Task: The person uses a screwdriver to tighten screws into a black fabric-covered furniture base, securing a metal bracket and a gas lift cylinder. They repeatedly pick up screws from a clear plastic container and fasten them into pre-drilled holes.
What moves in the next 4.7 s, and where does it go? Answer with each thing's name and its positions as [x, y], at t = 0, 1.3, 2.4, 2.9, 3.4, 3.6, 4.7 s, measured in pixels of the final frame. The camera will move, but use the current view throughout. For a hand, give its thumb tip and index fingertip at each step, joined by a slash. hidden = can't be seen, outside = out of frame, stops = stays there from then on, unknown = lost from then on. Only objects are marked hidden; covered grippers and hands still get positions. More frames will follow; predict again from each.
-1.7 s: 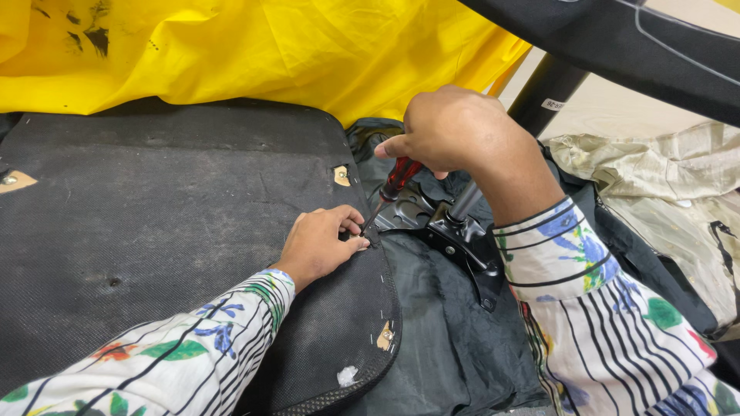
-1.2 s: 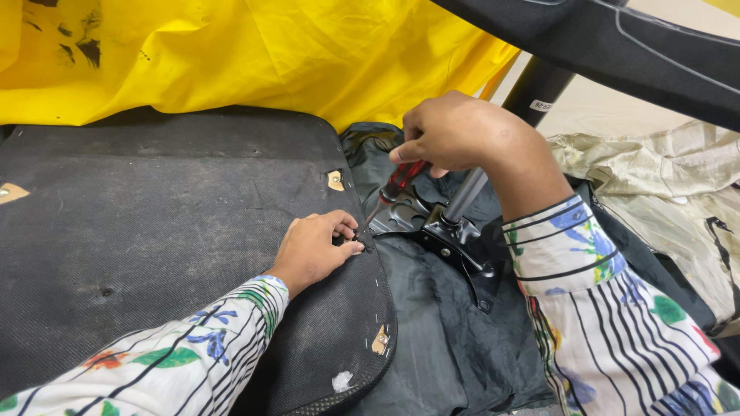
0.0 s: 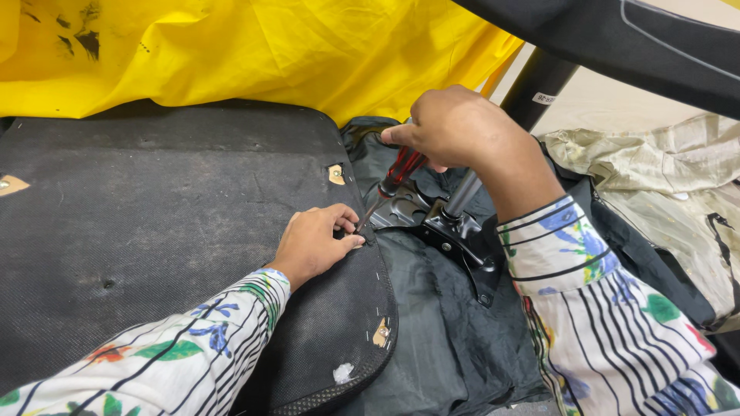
red and black screwdriver: [391, 183] [379, 186] [385, 181] [385, 181] [363, 184] [362, 182] [373, 184]
left hand: [361, 241]/[352, 223] [366, 253]/[356, 210] [368, 252]/[357, 211] [368, 253]/[358, 210] [359, 242]/[349, 239] stops
right hand: [387, 143]/[437, 154] [365, 171]/[391, 125] [380, 148]/[436, 158] [380, 145]/[422, 144] [373, 175]/[358, 147] [357, 162]/[365, 143] [356, 156]/[389, 128]

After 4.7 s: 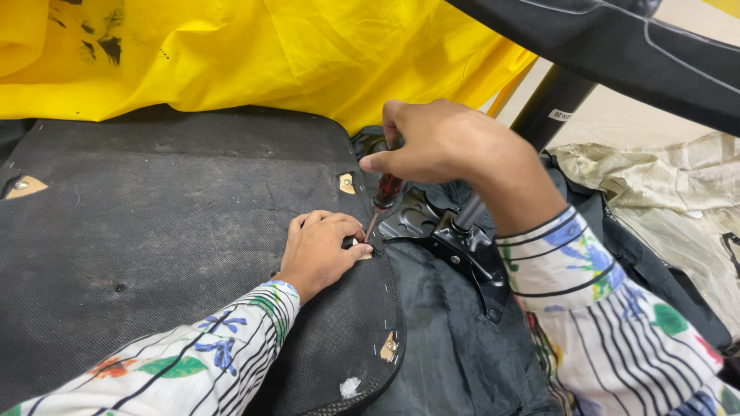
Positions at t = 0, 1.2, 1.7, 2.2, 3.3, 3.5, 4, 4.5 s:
right hand: [370, 166]/[402, 138] [409, 147]/[435, 155] [417, 141]/[452, 152] [413, 142]/[449, 150] [406, 146]/[447, 152] [417, 166]/[398, 139] [404, 151]/[398, 118] [382, 137]/[434, 165]

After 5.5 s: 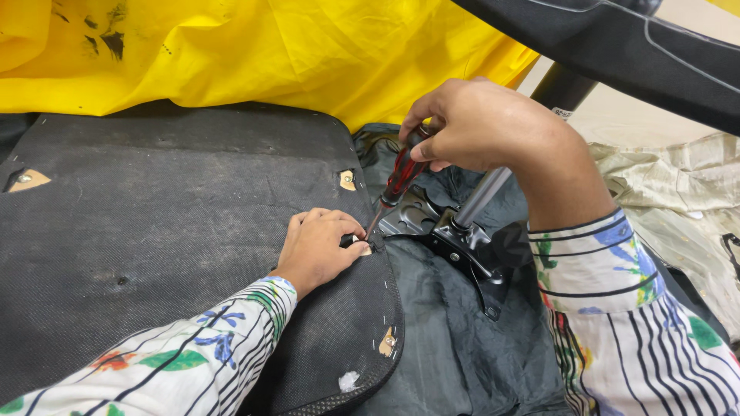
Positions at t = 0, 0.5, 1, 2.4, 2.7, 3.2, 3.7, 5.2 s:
right hand: [421, 158]/[411, 141] [395, 156]/[396, 137] [397, 143]/[454, 160] [407, 149]/[399, 135] [385, 136]/[400, 126] [407, 150]/[405, 132] [393, 123]/[442, 159] [411, 165]/[448, 160]

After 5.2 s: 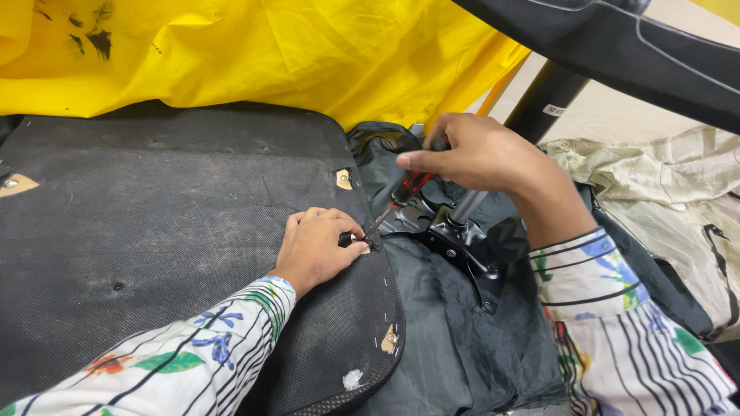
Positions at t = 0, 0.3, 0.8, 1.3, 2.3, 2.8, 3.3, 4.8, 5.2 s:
red and black screwdriver: [404, 193] [399, 190] [389, 165] [300, 183] [107, 208] [39, 192] outside outside outside
silver screw: [363, 239] [362, 242] [342, 222] [286, 223] [150, 225] [80, 211] outside outside outside
left hand: [364, 249]/[359, 239] [368, 253]/[360, 239] [364, 232]/[352, 224] [244, 195]/[244, 207] [112, 189]/[119, 188] [63, 181]/[67, 183] outside outside outside
right hand: [407, 165]/[443, 158] [408, 172]/[421, 152] [396, 114]/[432, 137] [335, 150]/[339, 176] [150, 217]/[159, 236] [79, 205]/[93, 216] outside outside outside

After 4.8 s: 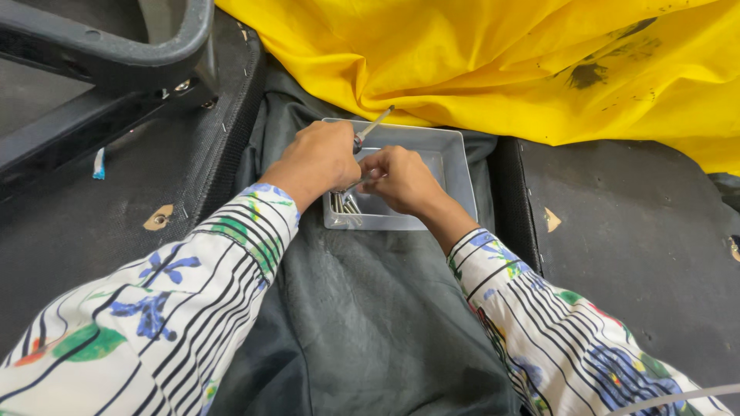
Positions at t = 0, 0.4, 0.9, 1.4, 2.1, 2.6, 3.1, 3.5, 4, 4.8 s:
red and black screwdriver: [357, 142] [355, 139] [405, 148] [516, 213] [584, 300] [650, 315] [725, 323] outside outside outside
silver screw: [361, 183] [378, 170] [443, 147] [540, 200] [617, 292] [648, 308] hidden hidden hidden hidden
left hand: [350, 172]/[346, 147] [348, 175]/[345, 144] [414, 174]/[406, 149] [525, 234]/[517, 214] [601, 324]/[585, 291] [674, 327]/[654, 324] outside/[737, 330] outside outside outside
right hand: [363, 192]/[360, 175] [364, 183]/[368, 172] [427, 159]/[429, 142] [528, 210]/[527, 195] [600, 302]/[599, 282] [657, 307]/[649, 300] [739, 318]/[726, 317] outside outside outside

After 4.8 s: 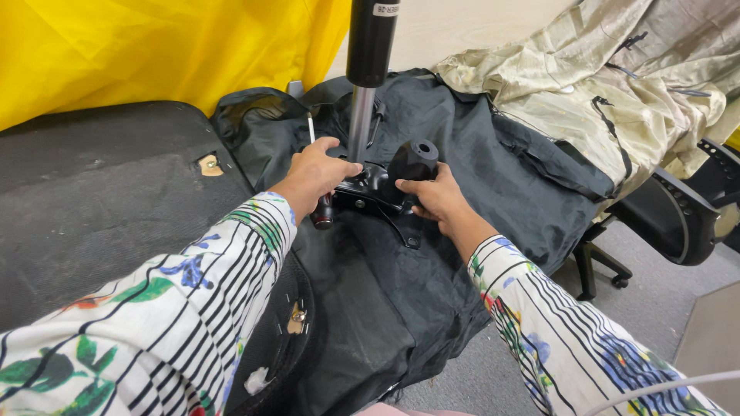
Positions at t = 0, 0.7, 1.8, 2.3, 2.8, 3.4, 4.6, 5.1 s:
red and black screwdriver: [320, 191] [341, 173] [343, 171] [340, 159] [225, 166] [52, 221] outside outside
chair base with gas lift cylinder and metal bracket: [361, 119] [359, 108] [361, 105] [363, 75] [252, 64] [53, 109] outside outside
left hand: [359, 170]/[334, 143] [383, 146]/[361, 140] [369, 150]/[358, 133] [373, 134]/[357, 112] [266, 139]/[251, 117] [97, 188]/[70, 171] [27, 234]/outside [95, 329]/outside
right hand: [399, 183]/[426, 166] [392, 184]/[405, 167] [399, 181]/[409, 162] [405, 170]/[417, 148] [307, 189]/[318, 160] [138, 245]/[164, 200] [91, 273]/[103, 206] [86, 277]/[105, 218]

